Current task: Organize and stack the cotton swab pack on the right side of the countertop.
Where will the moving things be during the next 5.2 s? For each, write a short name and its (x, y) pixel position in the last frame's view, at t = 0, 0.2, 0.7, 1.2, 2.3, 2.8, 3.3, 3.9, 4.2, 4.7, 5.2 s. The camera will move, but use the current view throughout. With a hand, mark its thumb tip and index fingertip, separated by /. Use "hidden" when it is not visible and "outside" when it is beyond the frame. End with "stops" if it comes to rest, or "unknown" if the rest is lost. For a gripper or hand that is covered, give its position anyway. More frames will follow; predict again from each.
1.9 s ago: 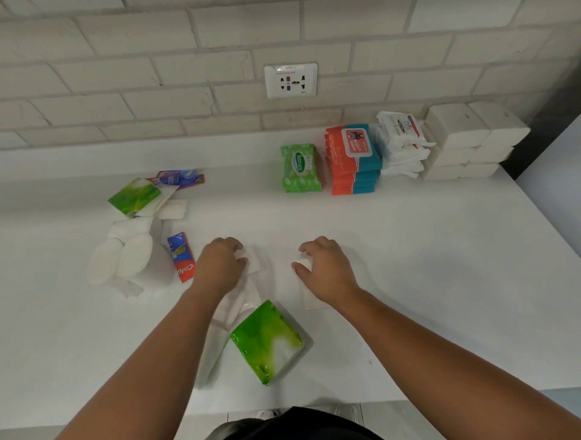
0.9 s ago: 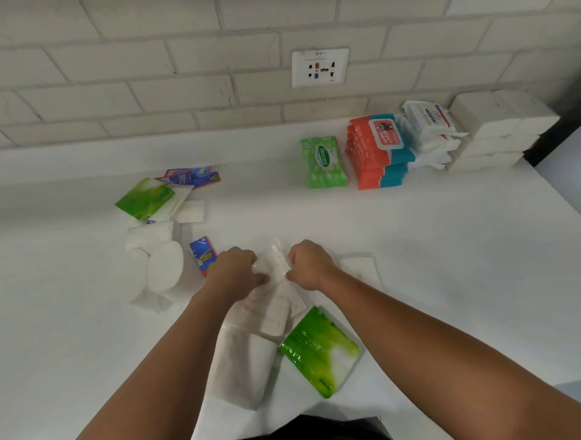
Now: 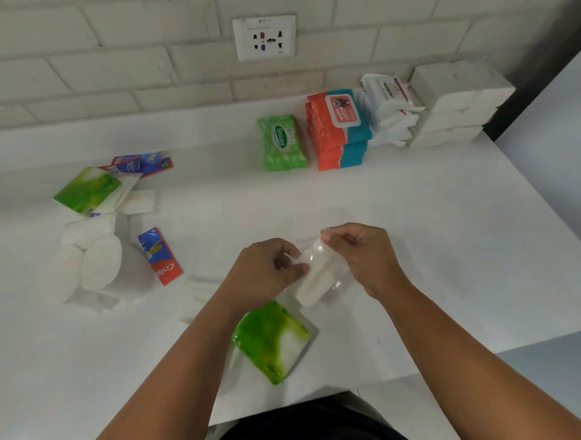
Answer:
clear cotton swab pack: (318, 272) (329, 272) (320, 267) (314, 266) (301, 263) hidden hidden hidden hidden hidden hidden
clear cotton swab pack: (198, 301) (198, 301) (198, 301) (198, 301) (206, 286) (283, 262) (321, 257) (315, 264) (313, 265) (312, 251) (312, 251)
clear cotton swab pack: hidden hidden hidden hidden hidden hidden hidden (224, 287) (224, 287) (236, 278) (234, 273)
left hand: (305, 266)/(297, 264) (314, 260)/(308, 267) (304, 264)/(290, 258) (291, 251)/(276, 244) (212, 284)/(204, 276) (264, 265)/(261, 269) (311, 224)/(306, 218) (299, 267)/(287, 264) (296, 273)/(281, 260) (228, 293)/(214, 270) (226, 278)/(219, 266)
right hand: (323, 236)/(321, 234) (333, 237)/(338, 228) (331, 271)/(340, 271) (328, 258)/(333, 242) (225, 269)/(229, 269) (302, 240)/(298, 245) (330, 252)/(327, 248) (325, 264)/(335, 250) (329, 265)/(344, 269) (255, 280)/(249, 257) (245, 271)/(238, 253)

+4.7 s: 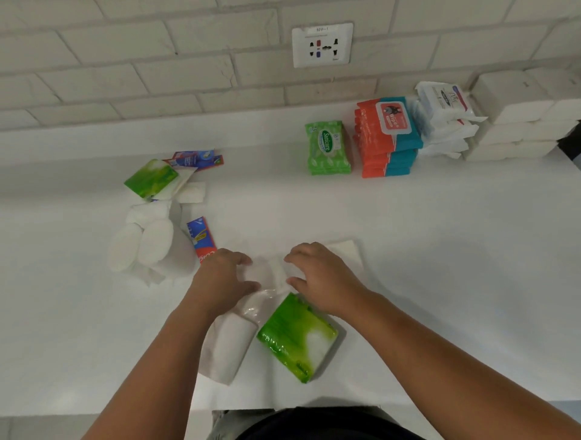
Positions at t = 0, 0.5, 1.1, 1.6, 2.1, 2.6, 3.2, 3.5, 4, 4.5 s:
clear cotton swab pack: (270, 273) (268, 267) (332, 246) (348, 269) (347, 271) stops
clear cotton swab pack: (257, 305) (257, 305) (257, 305) (257, 305) (257, 305) (257, 305) (257, 305) (231, 287) (278, 242) (355, 251)
left hand: (260, 285)/(250, 262) (260, 271)/(255, 259) (322, 249)/(324, 252) (336, 258)/(327, 269) (332, 261)/(320, 265) (315, 251)/(307, 250) (240, 292)/(241, 258) (238, 285)/(239, 267) (269, 242)/(267, 209) (332, 246)/(331, 254)
right hand: (287, 276)/(284, 254) (279, 266)/(274, 248) (340, 246)/(336, 241) (352, 256)/(360, 263) (358, 261)/(368, 263) (349, 247)/(359, 232) (252, 300)/(265, 265) (253, 290)/(260, 277) (289, 251)/(292, 253) (342, 257)/(352, 265)

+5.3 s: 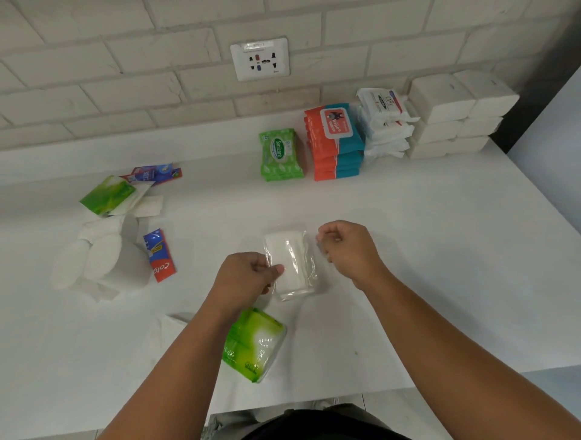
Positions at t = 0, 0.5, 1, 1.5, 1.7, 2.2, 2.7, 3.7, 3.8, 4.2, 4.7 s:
clear cotton swab pack: (290, 263) (291, 268) (289, 264) (296, 250) (296, 250) (296, 250) (296, 250) (296, 250) (296, 250) hidden hidden
clear cotton swab pack: (134, 197) (134, 197) (134, 197) (134, 197) (134, 197) (131, 197) (131, 187) (263, 253) (274, 256) (290, 266) (287, 264)
left hand: (281, 268)/(269, 277) (280, 260)/(266, 264) (280, 263)/(270, 279) (216, 225)/(206, 218) (161, 206)/(155, 199) (106, 196)/(114, 201) (108, 194)/(113, 199) (253, 254)/(255, 251) (260, 258)/(261, 262) (279, 267)/(269, 267) (278, 260)/(267, 283)
right hand: (323, 237)/(315, 235) (311, 259)/(320, 271) (300, 258)/(309, 265) (244, 231)/(251, 212) (192, 222)/(199, 212) (133, 203)/(135, 206) (136, 203)/(134, 201) (276, 261)/(279, 262) (290, 262)/(291, 261) (305, 262)/(310, 257) (304, 266)/(300, 264)

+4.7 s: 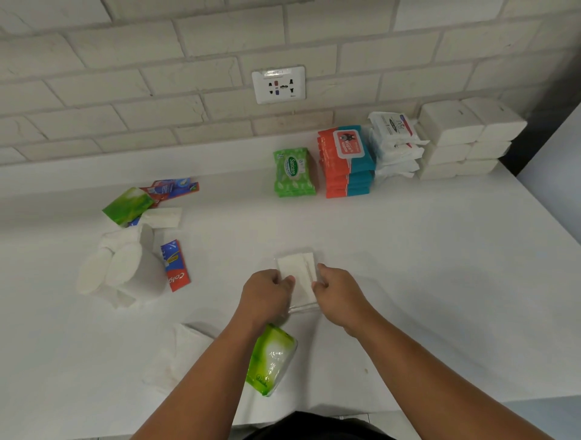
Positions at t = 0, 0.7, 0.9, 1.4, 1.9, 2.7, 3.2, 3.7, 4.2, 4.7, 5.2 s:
clear cotton swab pack: (163, 218) (163, 218) (163, 218) (162, 214) (162, 211) (186, 212) (254, 236) (303, 276) (302, 281) (300, 280) (287, 267)
left hand: (291, 274)/(279, 296) (286, 267)/(279, 279) (262, 254)/(253, 248) (167, 215)/(169, 210) (159, 223)/(162, 200) (182, 211)/(176, 213) (244, 239)/(239, 250) (290, 274)/(284, 279) (283, 267)/(270, 266) (288, 281)/(288, 291) (278, 272)/(286, 272)
right hand: (316, 281)/(312, 279) (317, 274)/(314, 264) (299, 254)/(309, 230) (187, 241)/(193, 231) (172, 219)/(177, 202) (200, 196)/(199, 198) (266, 237)/(273, 235) (317, 274)/(322, 274) (323, 270)/(326, 261) (318, 276)/(317, 260) (307, 270)/(300, 254)

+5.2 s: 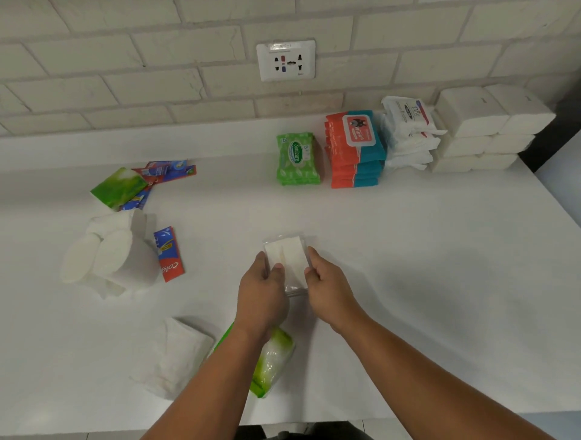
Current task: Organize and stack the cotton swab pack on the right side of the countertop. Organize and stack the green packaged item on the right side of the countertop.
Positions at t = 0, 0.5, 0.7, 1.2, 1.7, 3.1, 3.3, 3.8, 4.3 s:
clear cotton swab pack: (287, 262) (247, 211) (246, 190) (249, 159) (251, 157) (251, 163) stops
green and white tissue pack: (268, 358) (268, 358) (268, 358) (268, 358) (268, 358) (268, 358) (268, 358) (261, 341) (275, 336)
left hand: (277, 267)/(287, 268) (234, 218)/(235, 224) (234, 199)/(224, 200) (240, 170)/(229, 169) (239, 162)/(236, 166) (223, 185)/(224, 174) (218, 215)/(221, 203) (253, 368)/(242, 325) (245, 347)/(243, 329)
right hand: (309, 266)/(302, 248) (264, 217)/(270, 200) (262, 197)/(267, 181) (264, 167)/(262, 160) (264, 168)/(259, 160) (255, 181)/(251, 167) (250, 213)/(243, 201) (256, 351)/(268, 317) (269, 352)/(287, 339)

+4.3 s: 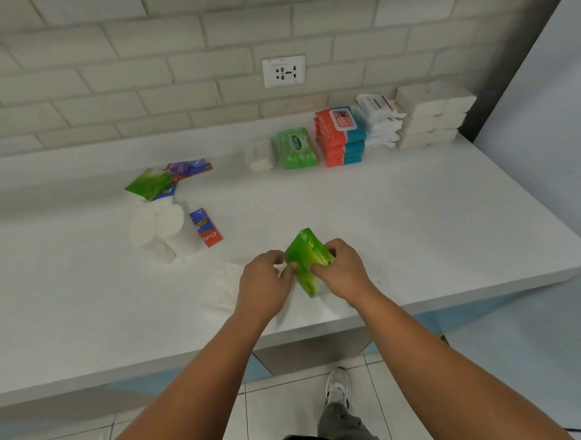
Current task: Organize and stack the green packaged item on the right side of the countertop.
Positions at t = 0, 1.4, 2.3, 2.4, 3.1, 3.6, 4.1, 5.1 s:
green and white tissue pack: (310, 261) (303, 227) (301, 225) (301, 225) (301, 225) (301, 225) (301, 225) hidden
green and white tissue pack: (149, 183) (149, 183) (150, 182) (152, 182) (164, 169) (243, 184) (302, 222) (311, 215)
left hand: (293, 263)/(287, 256) (270, 203)/(262, 200) (141, 183)/(135, 181) (146, 183)/(134, 179) (165, 173)/(155, 156) (223, 178)/(222, 176) (290, 219)/(285, 218) (190, 172)/(182, 167)
right hand: (310, 266)/(321, 256) (293, 205)/(302, 193) (159, 182)/(161, 184) (161, 185)/(162, 189) (157, 155)/(152, 162) (235, 169)/(242, 169) (311, 208)/(314, 208) (216, 179)/(222, 172)

